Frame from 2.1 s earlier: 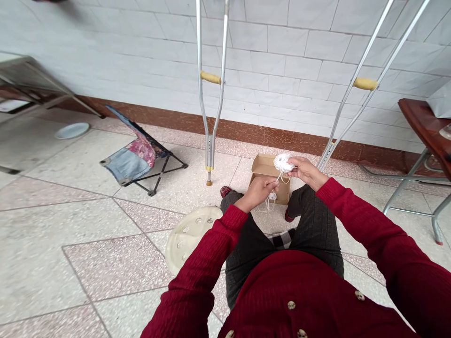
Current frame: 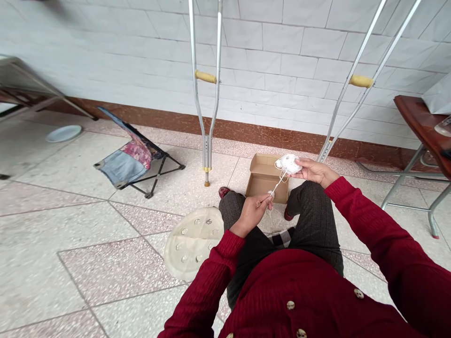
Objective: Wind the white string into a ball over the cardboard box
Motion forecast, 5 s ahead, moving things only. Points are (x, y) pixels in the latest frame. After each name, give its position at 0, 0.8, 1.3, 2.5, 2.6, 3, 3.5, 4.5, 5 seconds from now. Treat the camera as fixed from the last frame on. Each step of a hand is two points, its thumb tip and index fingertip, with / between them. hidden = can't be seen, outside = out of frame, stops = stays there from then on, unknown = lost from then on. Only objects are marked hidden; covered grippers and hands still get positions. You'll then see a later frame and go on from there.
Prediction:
large white ball of string: (290, 164) (285, 158) (289, 158) (285, 155) (284, 156) (279, 198) (284, 164) (280, 159) (282, 174)
left hand: (272, 198)/(272, 210) (276, 175)/(275, 168) (282, 189)/(285, 198) (281, 183)/(281, 191) (277, 185)/(277, 192) (277, 179)/(276, 184) (281, 177)/(280, 187) (277, 175)/(275, 184) (270, 185)/(271, 191)
right hand: (292, 162)/(290, 161) (282, 157)/(288, 152) (289, 155)/(294, 154) (286, 152)/(289, 152) (287, 153)/(289, 152) (283, 196)/(278, 186) (284, 164)/(289, 160) (279, 159)/(285, 155) (286, 171)/(282, 169)

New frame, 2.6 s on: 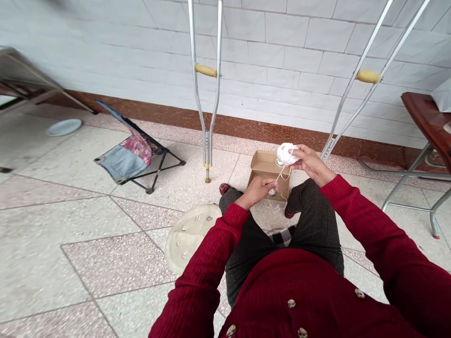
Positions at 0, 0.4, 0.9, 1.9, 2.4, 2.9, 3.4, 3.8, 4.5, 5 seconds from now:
large white ball of string: (287, 154) (281, 198) (286, 162) (282, 157) (285, 173) (291, 151) (284, 150) (286, 154) (315, 125) (298, 128)
left hand: (278, 184)/(279, 191) (278, 178)/(277, 183) (283, 176)/(282, 186) (279, 174)/(277, 183) (272, 183)/(272, 190) (257, 188)/(259, 187) (287, 176)/(286, 163) (285, 191)/(287, 202) (272, 203)/(273, 209) (283, 165)/(284, 153)
right hand: (290, 151)/(291, 150) (285, 195)/(280, 185) (286, 163)/(291, 158) (281, 157)/(288, 153) (289, 170)/(284, 168) (297, 144)/(291, 143) (287, 148)/(287, 142) (289, 152)/(288, 150) (323, 116)/(316, 116) (306, 122)/(301, 123)

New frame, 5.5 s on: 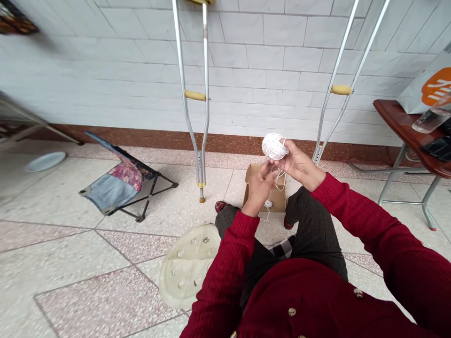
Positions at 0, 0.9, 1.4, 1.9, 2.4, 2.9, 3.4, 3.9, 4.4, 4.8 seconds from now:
large white ball of string: (275, 146) (290, 155) (282, 171) (281, 199) (278, 185) (277, 193) (272, 219) (282, 184) (268, 217) (271, 206)
left hand: (278, 169)/(275, 160) (274, 202)/(278, 209) (271, 210)/(274, 214) (271, 185)/(269, 189) (273, 195)/(276, 197) (270, 211)/(270, 222) (265, 204)/(266, 210) (265, 210)/(266, 221) unknown
right hand: (280, 140)/(275, 141) (286, 156)/(293, 149) (283, 166)/(283, 165) (281, 204)/(278, 191) (275, 190)/(278, 178) (279, 194)/(278, 186) (274, 226)/(270, 212) (282, 184)/(282, 176) (271, 218)/(263, 206) (270, 209)/(268, 199)

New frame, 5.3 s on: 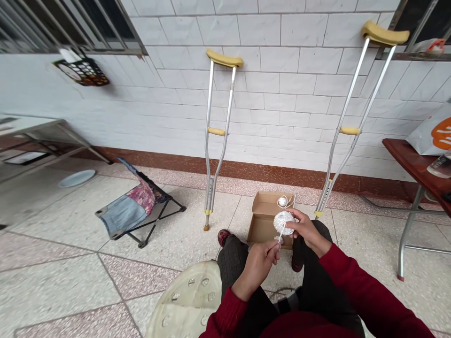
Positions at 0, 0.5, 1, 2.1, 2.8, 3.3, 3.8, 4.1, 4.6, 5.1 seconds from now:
large white ball of string: (284, 223) (285, 210) (287, 251) (298, 192) (291, 187) (290, 187) (284, 202) (281, 246) (289, 198) (289, 236)
left hand: (279, 243)/(280, 259) (278, 240)/(278, 253) (270, 204)/(271, 208) (269, 223)/(272, 227) (265, 215)/(271, 207) (291, 217)/(298, 224) (285, 235)/(290, 246) (276, 221)/(275, 228) (284, 231)/(285, 241) (278, 223)/(278, 231)
right hand: (286, 223)/(284, 210) (289, 211)/(283, 203) (290, 246)/(283, 239) (305, 185)/(301, 188) (298, 180)/(294, 181) (289, 190)/(289, 179) (285, 200)/(283, 195) (283, 243)/(278, 231) (292, 192)/(290, 193) (287, 233)/(291, 226)

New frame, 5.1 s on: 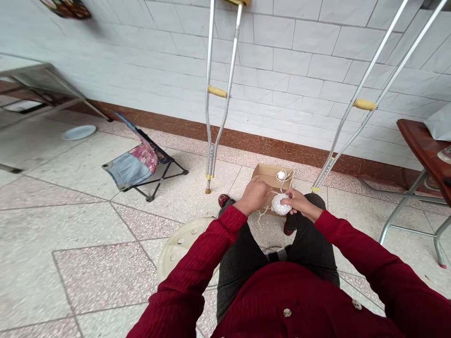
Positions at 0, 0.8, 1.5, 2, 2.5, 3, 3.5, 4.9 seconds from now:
large white ball of string: (281, 204) (284, 171) (288, 167) (287, 155) (285, 158) (292, 158) (292, 157) (276, 199)
left hand: (272, 191)/(271, 198) (273, 197)/(273, 208) (260, 193)/(261, 207) (267, 202)/(270, 210) (272, 180)/(276, 184) (280, 181)/(284, 192) (279, 186)/(283, 190) (272, 183)/(271, 190)
right hand: (279, 201)/(284, 195) (284, 168)/(291, 164) (292, 163)/(291, 154) (289, 155)/(291, 144) (286, 160)/(288, 146) (289, 161)/(292, 149) (290, 159)/(294, 146) (279, 200)/(272, 186)

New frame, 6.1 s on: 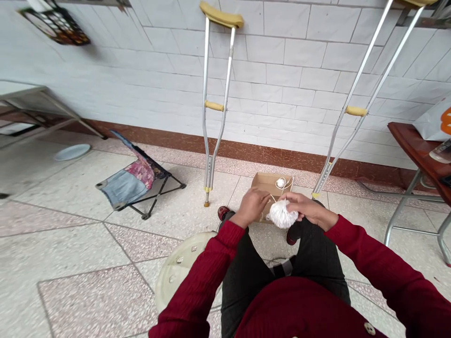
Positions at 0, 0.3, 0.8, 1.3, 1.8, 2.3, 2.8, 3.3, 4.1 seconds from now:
large white ball of string: (283, 213) (282, 205) (297, 191) (295, 178) (299, 168) (291, 175) (295, 174) (301, 169) (297, 171)
left hand: (271, 196)/(271, 203) (273, 196)/(271, 203) (253, 190)/(259, 191) (257, 196)/(262, 187) (280, 205)/(286, 216) (273, 194)/(272, 182) (287, 200)/(294, 213) (283, 225)/(287, 240) (287, 196)/(292, 202)
right hand: (284, 206)/(280, 200) (282, 204)/(279, 193) (296, 190)/(294, 179) (294, 180)/(294, 166) (296, 171)/(298, 158) (290, 177)/(290, 162) (292, 176)/(293, 162) (299, 173)/(300, 160) (295, 174)/(295, 158)

